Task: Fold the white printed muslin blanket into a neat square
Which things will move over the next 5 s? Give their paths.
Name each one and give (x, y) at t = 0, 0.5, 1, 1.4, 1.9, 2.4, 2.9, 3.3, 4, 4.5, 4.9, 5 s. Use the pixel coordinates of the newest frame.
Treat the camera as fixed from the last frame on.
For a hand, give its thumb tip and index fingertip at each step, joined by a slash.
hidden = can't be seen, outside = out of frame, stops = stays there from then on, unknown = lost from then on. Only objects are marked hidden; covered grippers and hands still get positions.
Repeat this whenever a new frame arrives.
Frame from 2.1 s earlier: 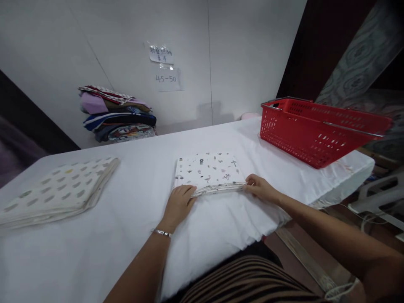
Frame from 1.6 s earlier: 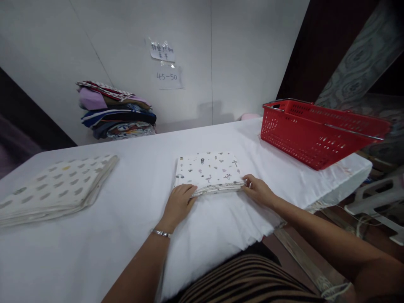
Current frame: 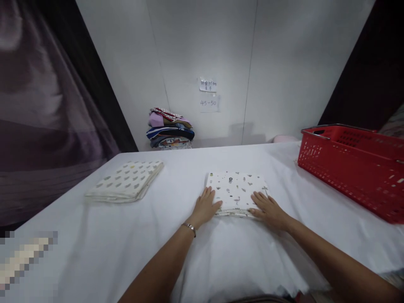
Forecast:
white muslin blanket with small mixed prints: (237, 193) (237, 193) (238, 193) (237, 194) (229, 185) stops
left hand: (220, 203)/(215, 193) (224, 187)/(217, 179) (214, 177)/(210, 169) (216, 178)/(216, 172) (207, 172)/(205, 168) (215, 187)/(210, 178) (213, 187)/(211, 181) (214, 205)/(214, 195) (212, 206)/(214, 195) (209, 206)/(213, 203) stops
right hand: (252, 210)/(249, 199) (248, 185)/(252, 177) (253, 180)/(251, 172) (253, 182)/(250, 177) (240, 170)/(240, 165) (239, 185)/(238, 177) (263, 177)/(260, 180) (259, 187)/(268, 194) (259, 192)/(268, 196) (260, 192)/(265, 196) (254, 197)/(249, 187) (254, 200)/(247, 190)

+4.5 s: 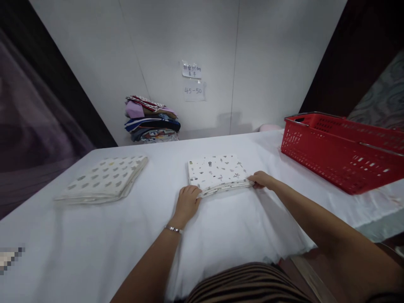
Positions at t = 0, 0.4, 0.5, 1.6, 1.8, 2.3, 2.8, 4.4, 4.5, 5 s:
white muslin blanket with small mixed prints: (218, 173) (218, 173) (218, 174) (219, 169) (220, 163) (222, 188) (221, 190) (222, 181) (221, 178) (221, 176)
left hand: (199, 197)/(203, 193) (200, 197)/(203, 194) (200, 197)/(203, 194) (189, 186)/(200, 173) (187, 172)/(192, 154) (187, 168)/(185, 162) (196, 172)/(195, 165) (191, 185)/(189, 185) (195, 187)/(190, 188) (204, 195)/(205, 189)
right hand: (247, 179)/(252, 182) (242, 183)/(236, 175) (241, 187)/(235, 177) (252, 173)/(240, 166) (256, 161)/(246, 151) (237, 155)/(233, 148) (225, 166)/(222, 160) unknown

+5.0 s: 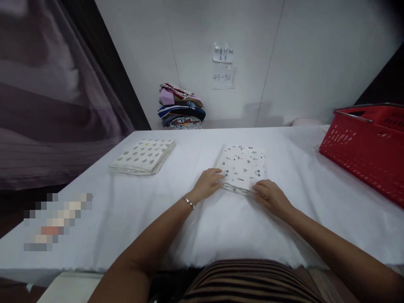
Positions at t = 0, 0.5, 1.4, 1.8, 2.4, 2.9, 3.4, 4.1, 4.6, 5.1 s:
left hand: (222, 183)/(225, 178) (225, 182)/(228, 181) (237, 188)/(239, 189) (236, 188)/(237, 192) (229, 178)/(229, 171) (227, 178)/(226, 171) (229, 163)/(224, 155) (228, 164)/(223, 163) (218, 156)/(217, 154) (220, 154)/(221, 155)
right hand: (256, 192)/(252, 190) (256, 188)/(252, 187) (252, 193)/(250, 190) (250, 191)/(246, 190) (246, 201)/(239, 187) (243, 176)/(246, 167) (246, 155)/(251, 151) (259, 157)/(263, 146) (237, 166)/(235, 159) (235, 189)/(235, 175)

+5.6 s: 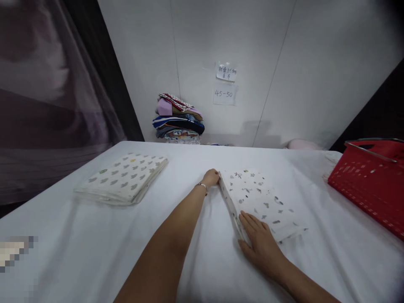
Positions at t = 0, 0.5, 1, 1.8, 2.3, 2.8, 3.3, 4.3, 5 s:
white muslin blanket with small mixed prints: (257, 203) (258, 202) (259, 203) (259, 203) (265, 210) (265, 209) (265, 210) (265, 211) (269, 208)
left hand: (218, 177)/(219, 177) (223, 175)/(221, 178) (241, 186)/(241, 178) (251, 216)/(252, 205) (269, 247)/(265, 232) (259, 242)/(261, 235) (256, 251)/(264, 248) (302, 282)/(300, 257) (222, 188)/(221, 183)
right hand: (243, 241)/(239, 216) (243, 245)/(238, 215) (239, 244)/(239, 214) (286, 222)/(283, 207) (306, 233)/(297, 220) (304, 229)/(292, 218) (304, 229)/(292, 218) (294, 204)/(292, 198) (272, 256)/(265, 234)

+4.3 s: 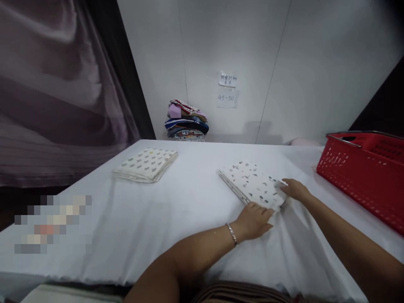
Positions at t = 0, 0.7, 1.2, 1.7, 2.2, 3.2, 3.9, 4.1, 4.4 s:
left hand: (274, 229)/(275, 214) (221, 173)/(221, 170) (221, 171)/(222, 172) (216, 175)/(217, 177) (216, 171)/(218, 170) (220, 180)/(214, 177) (224, 187)/(227, 188) (224, 191)/(227, 190) (224, 191)/(227, 189)
right hand: (279, 185)/(279, 181) (256, 216)/(251, 200) (258, 217)/(249, 201) (262, 217)/(250, 203) (263, 211)/(259, 195) (277, 177)/(274, 176) (275, 201)/(269, 203) (273, 206)/(269, 206) (275, 207)/(268, 204)

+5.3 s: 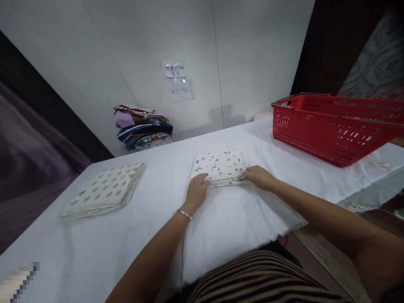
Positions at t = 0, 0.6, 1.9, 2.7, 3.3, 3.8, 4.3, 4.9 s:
left hand: (205, 185)/(210, 184) (211, 184)/(215, 183) (212, 183)/(215, 186) (220, 183)/(223, 184) (223, 182)/(225, 185) (223, 185)/(226, 187) (222, 184)/(225, 186) (216, 187)/(222, 183)
right hand: (249, 176)/(244, 179) (245, 179)/(246, 181) (248, 179)/(244, 182) (241, 180)/(240, 183) (242, 181)/(239, 184) (242, 182)/(236, 181) (240, 182)/(234, 180) (235, 184)/(230, 182)

